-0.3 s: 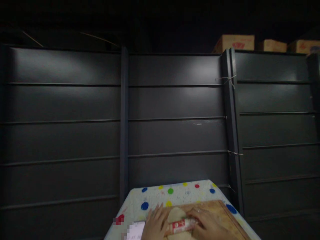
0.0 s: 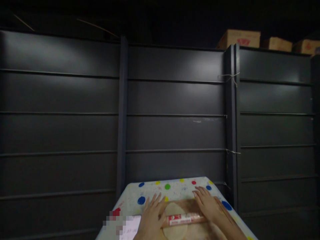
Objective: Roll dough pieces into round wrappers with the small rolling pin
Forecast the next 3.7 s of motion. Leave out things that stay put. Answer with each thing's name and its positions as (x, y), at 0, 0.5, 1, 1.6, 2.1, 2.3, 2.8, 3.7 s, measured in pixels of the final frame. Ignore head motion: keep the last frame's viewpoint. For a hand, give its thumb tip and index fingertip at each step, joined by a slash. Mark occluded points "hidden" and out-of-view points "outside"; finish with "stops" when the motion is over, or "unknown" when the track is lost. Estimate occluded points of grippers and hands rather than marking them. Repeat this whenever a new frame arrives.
small wooden rolling pin with red and white label: (180, 219) (180, 222) (180, 222) (179, 221) (179, 223) (179, 216) (178, 214) (179, 231)
left hand: (163, 214)/(167, 201) (167, 214)/(166, 203) (167, 214)/(164, 204) (162, 214)/(166, 203) (161, 216)/(165, 206) (163, 204)/(163, 198) (161, 196)/(157, 186) (164, 224)/(164, 206)
right hand: (195, 195)/(192, 193) (187, 205)/(189, 190) (187, 207)/(187, 196) (187, 205)/(184, 197) (189, 215)/(184, 205) (186, 203)/(184, 203) (184, 193)/(185, 188) (191, 219)/(186, 212)

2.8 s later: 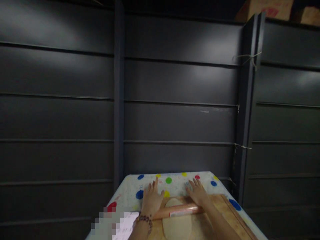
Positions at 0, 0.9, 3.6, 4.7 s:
small wooden rolling pin with red and white label: (180, 211) (182, 233) (178, 235) (178, 215)
left hand: (161, 191)/(157, 179) (165, 225)/(165, 204) (162, 234)/(166, 215) (162, 195)/(158, 186)
right hand: (187, 189)/(188, 183) (197, 220)/(190, 211) (191, 218)/(187, 206) (183, 190)/(182, 183)

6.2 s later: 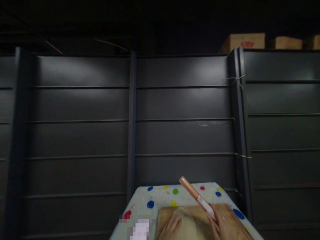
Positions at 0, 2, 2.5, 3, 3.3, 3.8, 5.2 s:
small wooden rolling pin with red and white label: (202, 201) (207, 202) (205, 203) (204, 203) (201, 204) (189, 236) (188, 234)
flattened piece of pale dough: (186, 225) outside outside outside outside outside outside
left hand: outside/(184, 221) outside/(176, 226) outside unknown
right hand: (212, 219)/(211, 210) (213, 215)/(212, 206) (211, 216)/(210, 207) (210, 217)/(209, 208) (209, 218)/(208, 208) outside/(191, 231) (200, 226)/(196, 214)

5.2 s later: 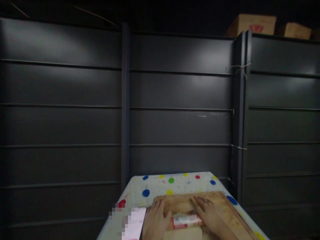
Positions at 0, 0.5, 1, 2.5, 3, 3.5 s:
small wooden rolling pin with red and white label: (184, 221) (182, 213) (181, 210) (178, 219) (174, 215) (178, 222)
flattened piece of pale dough: (183, 232) (183, 224) (182, 222) (186, 228) (181, 228) (185, 228)
left hand: (165, 212)/(165, 199) (165, 192)/(162, 186) (164, 190)/(162, 187) unknown
right hand: (196, 213)/(192, 202) (193, 193)/(193, 186) (191, 186)/(191, 184) (180, 196)/(176, 193) (178, 198)/(177, 193) (184, 200)/(180, 196)

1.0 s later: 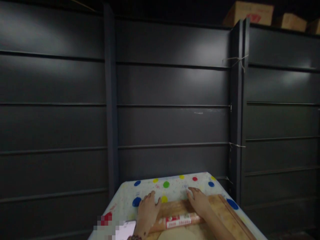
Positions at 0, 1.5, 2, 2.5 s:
small wooden rolling pin with red and white label: (177, 221) (173, 233) (169, 229) (174, 238)
flattened piece of pale dough: (178, 236) outside outside outside
right hand: (188, 192)/(188, 189) (175, 205)/(172, 200) (174, 207)/(172, 201) (180, 210)/(176, 205)

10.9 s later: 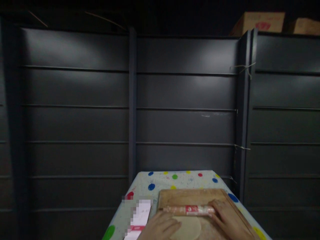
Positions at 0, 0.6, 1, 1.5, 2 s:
small wooden rolling pin with red and white label: (191, 211) (185, 221) (185, 221) (185, 218) (185, 217)
right hand: (211, 213)/(209, 212) (202, 215)/(198, 216) (198, 204)/(195, 202) (197, 201)/(194, 199) (196, 197)/(195, 199)

